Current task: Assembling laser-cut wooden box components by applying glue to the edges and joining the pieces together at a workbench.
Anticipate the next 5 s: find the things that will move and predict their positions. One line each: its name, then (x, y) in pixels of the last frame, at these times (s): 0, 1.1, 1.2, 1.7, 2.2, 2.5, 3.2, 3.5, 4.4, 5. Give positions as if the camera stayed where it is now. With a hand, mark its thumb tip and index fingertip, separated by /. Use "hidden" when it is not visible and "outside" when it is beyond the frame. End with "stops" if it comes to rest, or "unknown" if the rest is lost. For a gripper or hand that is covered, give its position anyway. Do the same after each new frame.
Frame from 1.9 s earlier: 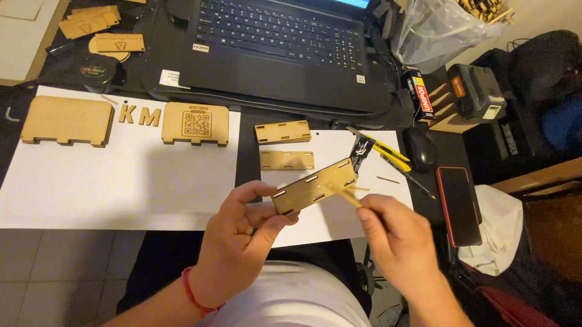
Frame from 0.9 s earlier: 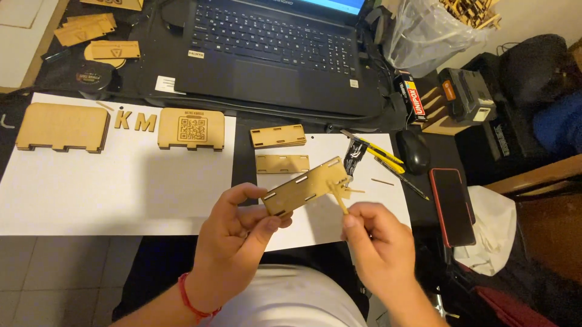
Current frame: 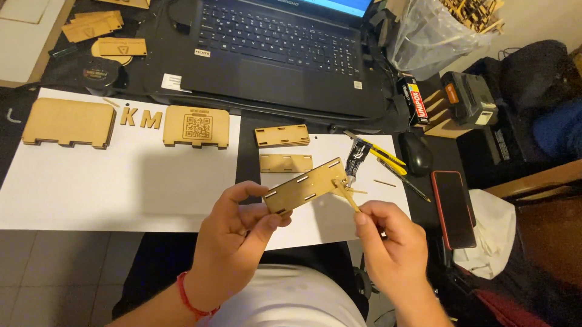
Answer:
slotted wooden panel: (305, 187) (314, 199) (313, 197) (313, 201) (311, 194) (311, 190) stops
thin wooden stick: (355, 206) (364, 202) (377, 194) (376, 194) (360, 207) (337, 208) (338, 214) (335, 210) (344, 199) (338, 211)
left hand: (277, 221)/(265, 196) (279, 229)/(271, 201) (280, 230)/(272, 201) (280, 232)/(271, 205) (284, 229)/(273, 200) (288, 227)/(274, 198) stops
right hand: (362, 216)/(361, 217) (379, 208)/(378, 206) (384, 201)/(382, 197) (388, 204)/(385, 202) (369, 217)/(364, 217) (344, 222)/(342, 225) (347, 227)/(345, 224) (343, 219)/(342, 216) (349, 214)/(350, 208) (343, 223)/(343, 215)

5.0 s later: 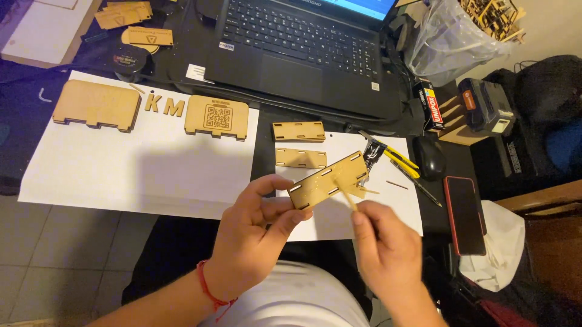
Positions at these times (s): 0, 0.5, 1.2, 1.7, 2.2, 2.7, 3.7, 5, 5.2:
slotted wooden panel: (328, 181) (329, 178) (334, 185) (333, 182) (335, 183) (332, 181) (331, 183) (367, 321) outside
thin wooden stick: (353, 206) (345, 220) (336, 217) (339, 215) (358, 206) (355, 214) (350, 216) (396, 310) (408, 303)
left hand: (306, 216)/(291, 188) (305, 213)/(291, 186) (307, 217)/(297, 187) (307, 216)/(297, 188) (308, 216)/(298, 189) (306, 216)/(296, 186) (305, 216)/(296, 185) (311, 303)/(333, 266) (322, 312)/(343, 279)
right hand: (358, 218)/(358, 211) (354, 232)/(353, 225) (346, 230)/(346, 224) (349, 228)/(350, 221) (364, 221)/(363, 214) (363, 220)/(361, 214) (360, 227)/(358, 221) (420, 324)/(417, 310) (433, 318)/(432, 308)

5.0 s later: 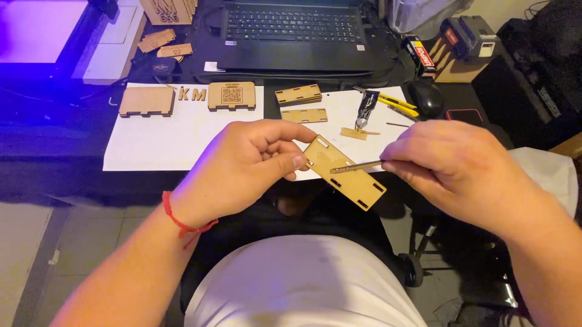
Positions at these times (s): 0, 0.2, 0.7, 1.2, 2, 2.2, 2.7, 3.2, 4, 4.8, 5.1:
slotted wooden panel: (345, 173) (347, 175) (353, 175) (359, 183) (359, 183) (359, 182) (358, 190) (360, 193) (360, 196) (353, 136) (359, 134)
thin wooden stick: (368, 164) (377, 157) (386, 154) (377, 172) (395, 150) (388, 152) (384, 163) (381, 147) (384, 135) (456, 163) (407, 159)
left hand: (296, 159)/(313, 141) (303, 160)/(319, 143) (311, 161)/(328, 143) (317, 164)/(331, 148) (319, 166)/(335, 153) (319, 167)/(335, 152) (321, 172)/(337, 161) (322, 177)/(339, 126) (321, 177)/(338, 127) (314, 165)/(309, 158) (324, 174)/(318, 171)
right hand: (387, 168)/(385, 161) (397, 161)/(396, 156) (403, 158)/(401, 155) (398, 173)/(398, 165) (410, 157)/(408, 153) (408, 154)/(406, 151) (406, 164)/(404, 154) (402, 149)/(399, 145) (404, 140)/(403, 139) (415, 180)/(420, 176) (374, 178)/(370, 170)

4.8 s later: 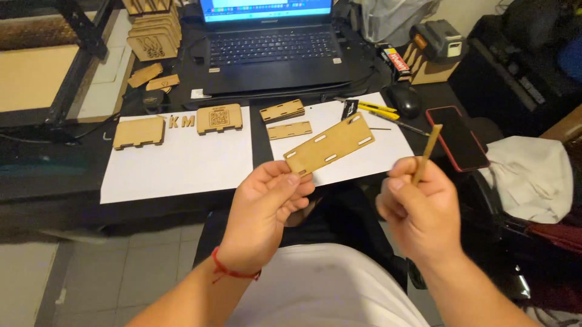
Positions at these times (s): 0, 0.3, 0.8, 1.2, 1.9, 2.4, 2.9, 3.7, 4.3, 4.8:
slotted wooden panel: (329, 145) (333, 143) (316, 140) (318, 142) (309, 145) (295, 174) (279, 189) (280, 204) (280, 195) (286, 192)
thin wooden stick: (425, 160) (380, 162) (375, 158) (347, 165) (338, 165) (330, 184) (321, 197) (313, 163) (308, 199) (314, 221)
left hand: (295, 177)/(291, 170) (305, 184)/(300, 182) (296, 180)/(297, 178) (304, 186)/(305, 183) (314, 197)/(312, 190) (296, 247)/(269, 125) (276, 262)/(263, 135) (268, 279)/(271, 145) (265, 266)/(271, 138) (269, 261)/(280, 139)
right hand: (390, 181)/(395, 176) (353, 182)/(348, 176) (358, 175)/(348, 169) (327, 182)/(320, 181) (320, 184)/(326, 196) (318, 210)/(328, 220) (329, 218)/(324, 210) (333, 174)/(320, 158) (335, 202)/(317, 191) (338, 213)/(318, 206)

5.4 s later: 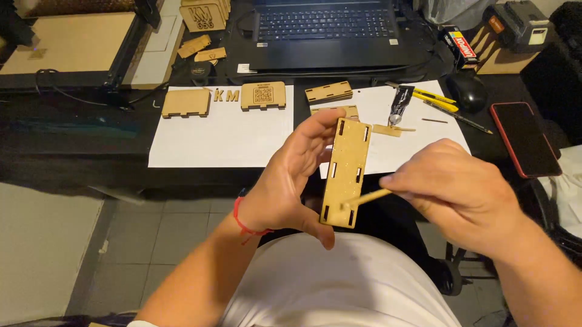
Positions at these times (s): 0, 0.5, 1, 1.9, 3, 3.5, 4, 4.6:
slotted wooden panel: (346, 174) (348, 169) (344, 165) (341, 161) (332, 153) (329, 169) stops
thin wooden stick: (375, 195) (369, 200) (370, 208) (375, 116) (388, 194) (358, 124) (355, 130) (349, 153)
left hand: (326, 245)/(340, 114) (333, 243)/(339, 110) (332, 240)/(332, 107) (304, 219)/(347, 112) (330, 219)/(312, 101) (324, 244)/(318, 111) stops
right hand: (400, 192)/(384, 186) (398, 202)/(379, 191) (401, 207)/(379, 195) (382, 140)/(380, 141) (402, 217)/(394, 214) (385, 134)/(374, 122) (381, 140)/(368, 125) (382, 162)/(367, 153)

